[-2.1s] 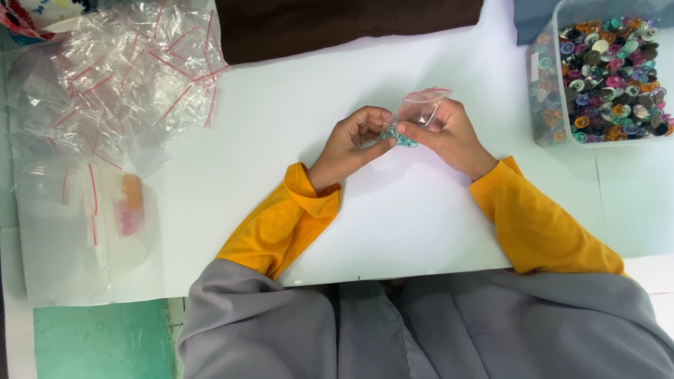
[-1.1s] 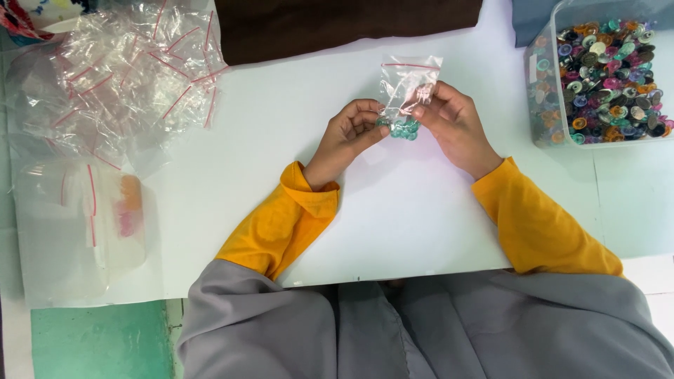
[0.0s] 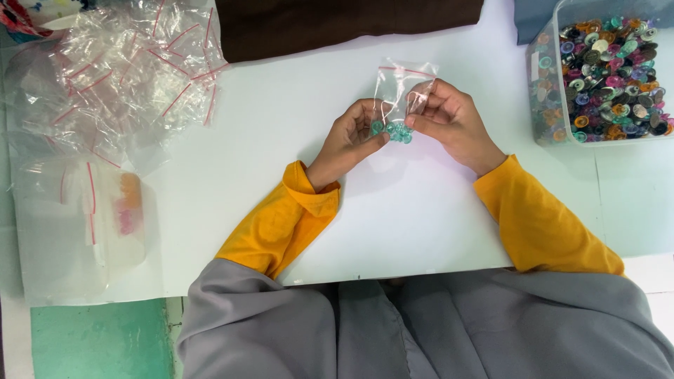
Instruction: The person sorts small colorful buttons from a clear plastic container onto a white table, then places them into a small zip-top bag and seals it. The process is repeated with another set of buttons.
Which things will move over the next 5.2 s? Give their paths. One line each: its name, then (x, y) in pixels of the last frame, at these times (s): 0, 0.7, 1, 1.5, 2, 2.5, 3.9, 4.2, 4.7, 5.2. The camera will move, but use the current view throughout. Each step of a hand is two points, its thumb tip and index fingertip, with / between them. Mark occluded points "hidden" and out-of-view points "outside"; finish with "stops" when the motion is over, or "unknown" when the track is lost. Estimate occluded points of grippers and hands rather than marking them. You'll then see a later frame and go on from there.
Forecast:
small zip-top bag of teal buttons: (400, 102) (390, 113) (386, 114) (386, 107) (383, 108) (395, 93) (404, 109) (399, 107) (398, 110) (403, 116)
left hand: (388, 135)/(389, 108) (388, 139)/(391, 127) (393, 141)/(395, 132) (403, 148)/(395, 133) (394, 143)/(390, 127) (386, 125)/(388, 121) (385, 126)/(386, 117) (391, 130)/(392, 118) (393, 128)/(393, 116) (399, 136)/(398, 126)
right hand: (406, 120)/(410, 103) (403, 129)/(413, 107) (401, 132)/(404, 109) (407, 128)/(407, 105) (398, 139)/(397, 115) (408, 125)/(409, 105) (409, 125)/(409, 107) (410, 126)/(407, 107) (413, 137)/(400, 110) (410, 141)/(398, 119)

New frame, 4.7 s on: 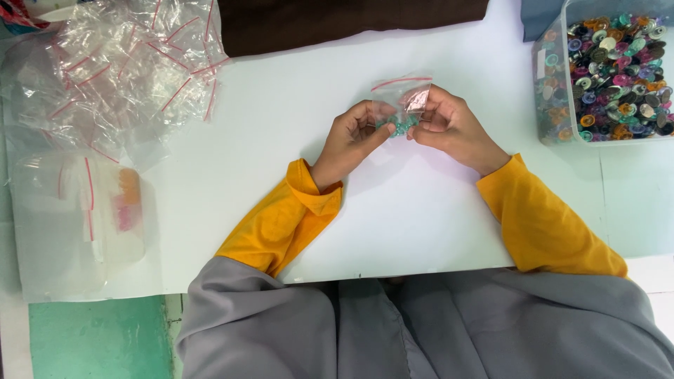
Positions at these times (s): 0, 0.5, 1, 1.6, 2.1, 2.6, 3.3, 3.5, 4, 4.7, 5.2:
small zip-top bag of teal buttons: (400, 107) (405, 113) (403, 104) (400, 102) (398, 104) (404, 108) (409, 100) (406, 104) (409, 100) (406, 113) (403, 122)
left hand: (395, 125)/(395, 114) (400, 134)/(400, 123) (392, 120)/(393, 110) (389, 118)/(391, 113) (396, 125)/(398, 114) (403, 140)/(399, 119) (391, 118)/(395, 121) (386, 118)/(390, 125) (387, 117)/(392, 120) (395, 128)/(398, 120) (393, 131)/(396, 129)
right hand: (415, 135)/(402, 107) (411, 138)/(400, 116) (407, 132)/(400, 108) (408, 121)/(403, 112) (406, 122)/(405, 121) (406, 124)/(402, 123) (418, 111)/(417, 105) (416, 114)/(419, 103) (416, 117)/(418, 90) (407, 129)/(407, 102) (417, 108)/(416, 104)

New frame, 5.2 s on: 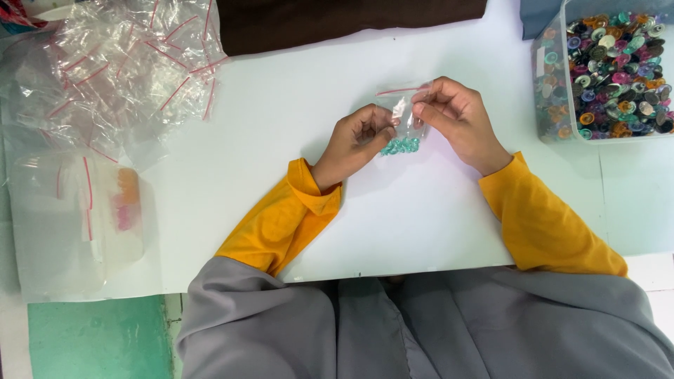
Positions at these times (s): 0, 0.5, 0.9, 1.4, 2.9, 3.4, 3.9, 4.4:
small zip-top bag of teal buttons: (402, 121) (394, 128) (396, 127) (392, 133) (397, 128) (396, 133) (372, 155) (172, 217)
left hand: (392, 130)/(395, 128) (381, 115)/(386, 110) (373, 110)/(375, 115) (384, 117)/(383, 110) (376, 107)/(373, 116) (389, 120)/(385, 117) (362, 151)/(360, 142) (164, 238)/(153, 239)
right hand: (416, 107)/(415, 103) (420, 102)/(416, 101) (418, 101)/(418, 107) (403, 115)/(406, 115) (416, 101)/(413, 105) (408, 111)/(405, 111) (374, 136)/(370, 131) (143, 215)/(123, 217)

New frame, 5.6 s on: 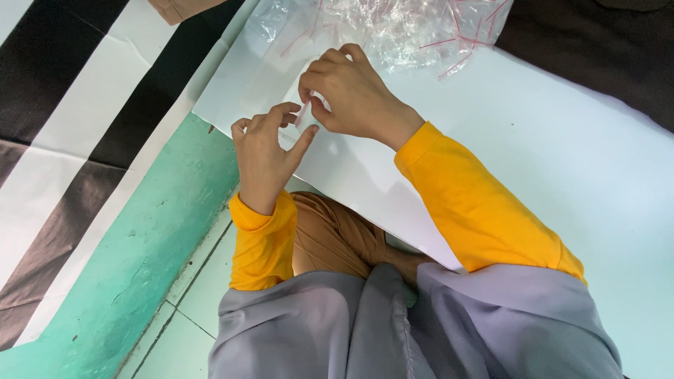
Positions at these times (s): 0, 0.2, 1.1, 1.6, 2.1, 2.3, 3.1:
small zip-top bag of teal buttons: (309, 114) (314, 118) (322, 119) stops
left hand: (315, 127)/(298, 112) (309, 127)/(304, 126) (382, 145)/(384, 135) (449, 143)/(448, 138) (595, 212)/(605, 203) (644, 242)/outside outside
right hand: (315, 100)/(312, 103) (317, 111)/(321, 116) (383, 112)/(383, 105) (463, 148)/(462, 135) (620, 216)/(628, 199) (659, 253)/(672, 244) outside

